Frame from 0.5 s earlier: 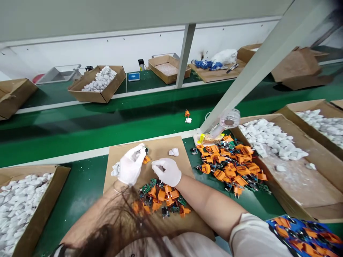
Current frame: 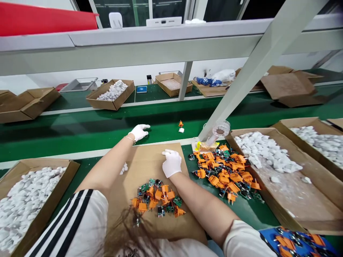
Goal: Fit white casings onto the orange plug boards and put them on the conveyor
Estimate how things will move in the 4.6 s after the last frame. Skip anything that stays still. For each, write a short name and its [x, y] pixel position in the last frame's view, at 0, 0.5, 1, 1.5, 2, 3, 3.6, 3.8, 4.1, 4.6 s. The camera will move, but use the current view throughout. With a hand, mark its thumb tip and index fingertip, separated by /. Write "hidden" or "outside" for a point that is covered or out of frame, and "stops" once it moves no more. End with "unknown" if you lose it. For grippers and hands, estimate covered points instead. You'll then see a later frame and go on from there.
orange plug with circuit board: hidden hidden hidden hidden hidden [150, 193] [150, 193] [150, 193] [151, 192] [155, 174]
left hand: [150, 132]/[150, 127] [159, 164]/[158, 158] [154, 163]/[154, 162] [156, 167]/[160, 157] [129, 156]/[126, 159] [136, 159]/[132, 155] [150, 167]/[152, 161] [151, 176]/[152, 168] [154, 185]/[152, 184] [154, 168]/[151, 164]
right hand: [166, 161]/[160, 154] [157, 157]/[156, 153] [154, 160]/[157, 158] [160, 154]/[165, 154] [162, 152]/[161, 151] [151, 163]/[152, 157] [150, 167]/[151, 160] [152, 161]/[153, 155] [152, 160]/[156, 156] [156, 157]/[158, 154]

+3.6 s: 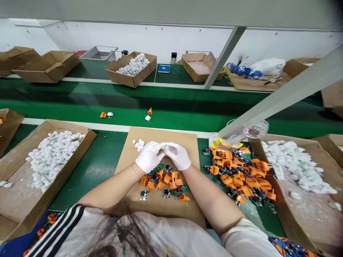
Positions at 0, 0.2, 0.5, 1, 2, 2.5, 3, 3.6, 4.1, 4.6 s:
orange plug with circuit board: [160, 175] [160, 175] [160, 175] [168, 160] [163, 155] [165, 155] [166, 153] [165, 155] stops
left hand: [163, 152]/[166, 146] [162, 161]/[164, 153] [164, 170]/[162, 168] [168, 154]/[164, 150] [164, 153]/[164, 145] [164, 152]/[162, 144] [165, 152]/[163, 145] [165, 153]/[164, 147] [165, 154]/[165, 147] [167, 156]/[166, 149]
right hand: [164, 152]/[165, 145] [167, 147]/[168, 141] [167, 146]/[170, 142] [171, 143]/[173, 141] [169, 146]/[171, 141] [168, 146]/[170, 142] [167, 150]/[168, 145] [170, 148]/[172, 141] [174, 145]/[174, 142] [172, 144]/[172, 146]

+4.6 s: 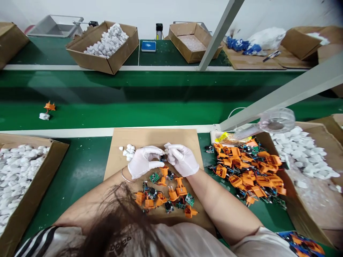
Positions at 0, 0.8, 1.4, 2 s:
right hand: [171, 150]/[170, 151] [166, 156]/[167, 153] [165, 156]/[164, 152] [165, 157]/[159, 151]

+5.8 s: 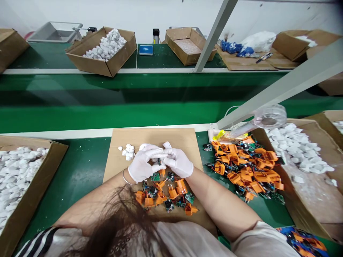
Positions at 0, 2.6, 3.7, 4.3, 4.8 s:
orange plug with circuit board: [162, 170] [168, 164] [163, 167] stops
left hand: [163, 165]/[164, 155] [165, 167]/[168, 168] [162, 160]/[161, 146] [162, 160]/[162, 148] [161, 159]/[165, 149]
right hand: [160, 161]/[158, 160] [155, 172]/[154, 165] [162, 160]/[163, 155] [164, 155]/[163, 157] unknown

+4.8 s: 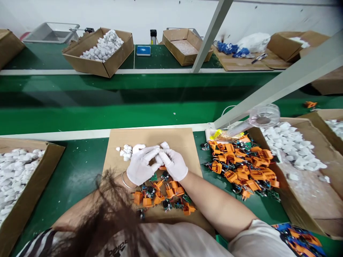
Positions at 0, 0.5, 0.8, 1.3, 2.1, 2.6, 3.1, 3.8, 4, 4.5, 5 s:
white casing: [159, 158] [157, 157] [155, 155] [156, 156] [158, 157] [160, 161] [158, 159] [158, 168] [158, 168] [157, 164] [156, 155]
left hand: [159, 160]/[163, 149] [159, 158]/[160, 150] [160, 158]/[160, 147] [161, 159]/[162, 146] [160, 159]/[162, 148] [161, 160]/[168, 154] [160, 161]/[165, 151] [163, 168]/[167, 166] [162, 169]/[168, 165] [162, 163]/[162, 159] [158, 158]/[160, 144]

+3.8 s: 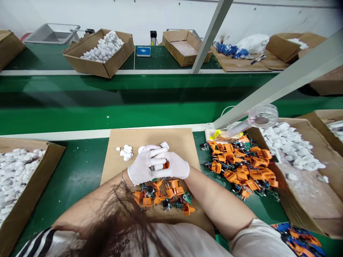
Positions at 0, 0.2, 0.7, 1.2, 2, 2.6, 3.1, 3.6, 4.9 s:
orange plug with circuit board: [166, 164] [166, 166] [164, 169] [159, 164] [158, 166] [153, 122] stops
white casing: [158, 166] [159, 167] [158, 162] [156, 154] [151, 159] [138, 134] [128, 113] stops
left hand: [163, 168]/[167, 166] [162, 169]/[168, 165] [162, 163]/[162, 159] [158, 158]/[160, 144] [155, 150]/[152, 145] [154, 108]/[150, 109] [164, 154]/[160, 144] [162, 152]/[158, 147] unknown

